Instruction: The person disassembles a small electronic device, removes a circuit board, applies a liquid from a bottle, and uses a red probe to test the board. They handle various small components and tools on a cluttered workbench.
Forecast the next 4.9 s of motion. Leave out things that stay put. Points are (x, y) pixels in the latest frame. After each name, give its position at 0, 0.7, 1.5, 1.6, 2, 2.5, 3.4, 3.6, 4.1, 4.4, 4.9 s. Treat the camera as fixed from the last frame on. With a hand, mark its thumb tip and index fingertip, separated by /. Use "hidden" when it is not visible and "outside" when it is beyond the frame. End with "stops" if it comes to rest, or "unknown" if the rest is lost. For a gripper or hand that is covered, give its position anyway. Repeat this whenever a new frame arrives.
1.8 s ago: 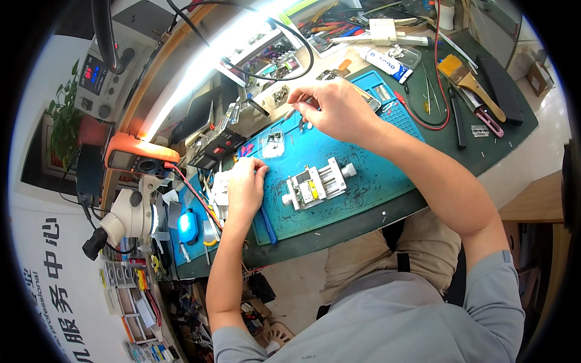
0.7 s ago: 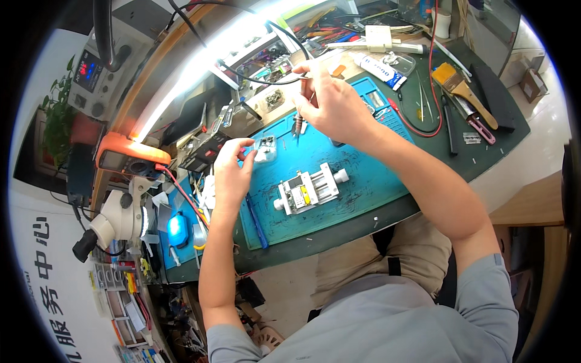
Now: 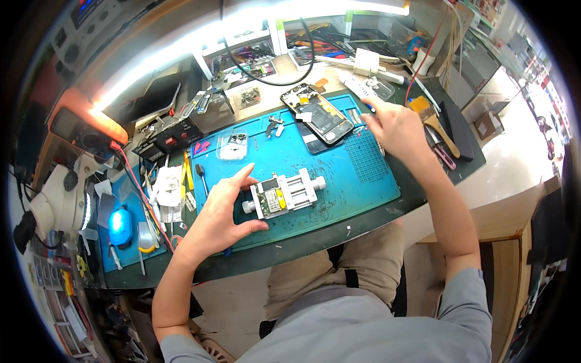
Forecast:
metal circuit board vise: (286, 195) (289, 198) (292, 192) (291, 192) (292, 193) (291, 193) (273, 198) stops
phone circuit board with yellow sticker: (274, 200) (274, 201) (275, 199) (274, 199) (276, 200) (275, 199) (248, 179) (230, 169) (219, 173) (225, 181) (227, 278)
left hand: (263, 229)/(251, 164) (268, 227)/(257, 190) (278, 218)/(266, 164) (277, 217)/(263, 163) (276, 218)/(264, 164) (277, 217)/(263, 162) (246, 204)/(235, 143) (202, 181)/(234, 142) (195, 185)/(237, 163) (195, 192)/(242, 165) (166, 181)/(221, 153)
right hand: (365, 116)/(366, 101) (297, 227)/(274, 171) (326, 189)/(324, 177) (325, 189)/(324, 178) (326, 190)/(323, 177) (327, 190)/(324, 176) (326, 172)/(323, 146) (294, 173)/(285, 135) (244, 187)/(232, 148) (248, 199)/(241, 163) (253, 269)/(238, 246)

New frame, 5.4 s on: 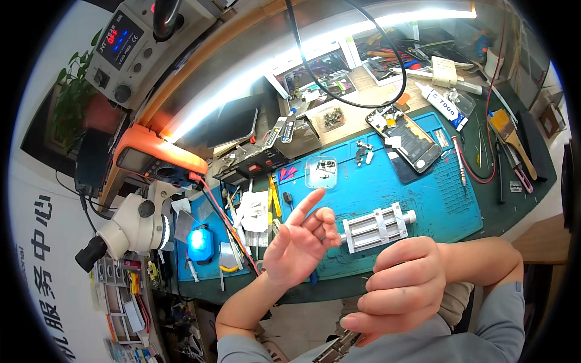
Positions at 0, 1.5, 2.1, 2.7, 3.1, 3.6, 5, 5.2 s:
phone circuit board with yellow sticker: (337, 347) (339, 344) (339, 236) (330, 207) (338, 209) (347, 185) (329, 232) (328, 235)
left hand: (273, 226)/(321, 190) (308, 358)/(264, 354) (341, 268)/(295, 208) (339, 237)/(296, 190) (344, 240)/(304, 189) (163, 253)/(152, 255) (279, 262)/(278, 240) (281, 260)/(285, 238)
right hand: (358, 326)/(344, 317) (361, 212)/(333, 193) (346, 216)/(334, 202) (342, 225)/(341, 207) (347, 215)/(341, 202) (357, 195)/(347, 177) (337, 218)/(329, 218) (335, 222)/(328, 221)

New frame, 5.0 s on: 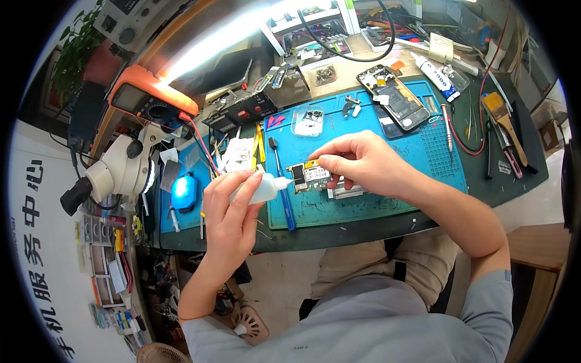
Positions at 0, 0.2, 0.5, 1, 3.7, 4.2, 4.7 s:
translucent needle-tip squeeze bottle: (261, 188) (266, 186) (273, 185) (274, 186) (259, 193) (254, 191) (254, 188)
left hand: (257, 203)/(257, 176) (260, 200)/(265, 173) (264, 201)/(273, 175) (263, 202)/(274, 177) (258, 204)/(252, 182) (256, 202)/(245, 178) (260, 201)/(247, 175)

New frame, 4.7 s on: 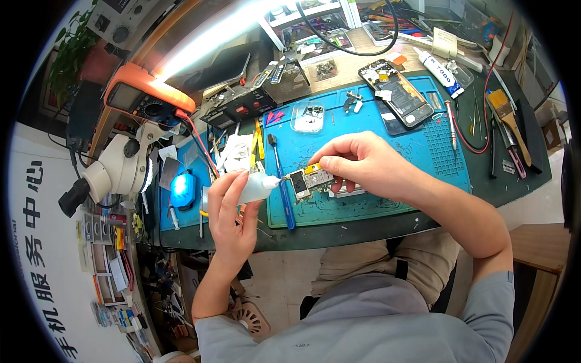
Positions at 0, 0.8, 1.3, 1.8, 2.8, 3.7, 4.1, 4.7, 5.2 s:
phone circuit board with yellow sticker: (310, 180) (316, 169) (335, 146) (336, 155) (329, 171) (329, 166) (328, 168) (324, 172) (327, 168)
translucent needle-tip squeeze bottle: (252, 187) (222, 171) (273, 155) (285, 143) stops
left hand: (259, 199)/(246, 173) (234, 179)/(213, 158) (281, 169)/(260, 133) (283, 169)/(256, 130) (325, 197)/(321, 172) (329, 210)/(321, 175) (327, 211)/(317, 172) (335, 222)/(331, 172) (323, 221)/(318, 170)
right hand: (318, 161)/(310, 168) (324, 153)/(317, 157) (343, 126)/(338, 133) (346, 133)/(341, 142) (334, 148)/(329, 156) (337, 144)/(330, 153) (334, 145)/(329, 154) (331, 152)/(325, 160) (332, 146)/(326, 154)

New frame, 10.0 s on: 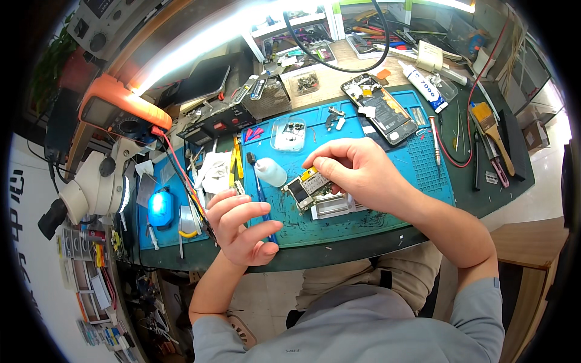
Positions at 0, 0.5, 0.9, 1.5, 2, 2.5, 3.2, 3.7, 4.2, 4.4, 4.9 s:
phone circuit board with yellow sticker: (307, 188) (308, 191) (308, 190) (308, 189) (308, 189) (309, 190) (310, 189) (301, 199) (282, 181) stops
left hand: (282, 250)/(277, 224) (304, 237)/(295, 188) (302, 236)/(294, 187) (296, 232)/(286, 182) (291, 246)/(289, 198) (304, 237)/(295, 188) (299, 227)/(293, 182) (282, 198)/(281, 190) (286, 195)/(273, 193) (284, 194)/(266, 199) (279, 194)/(275, 196)

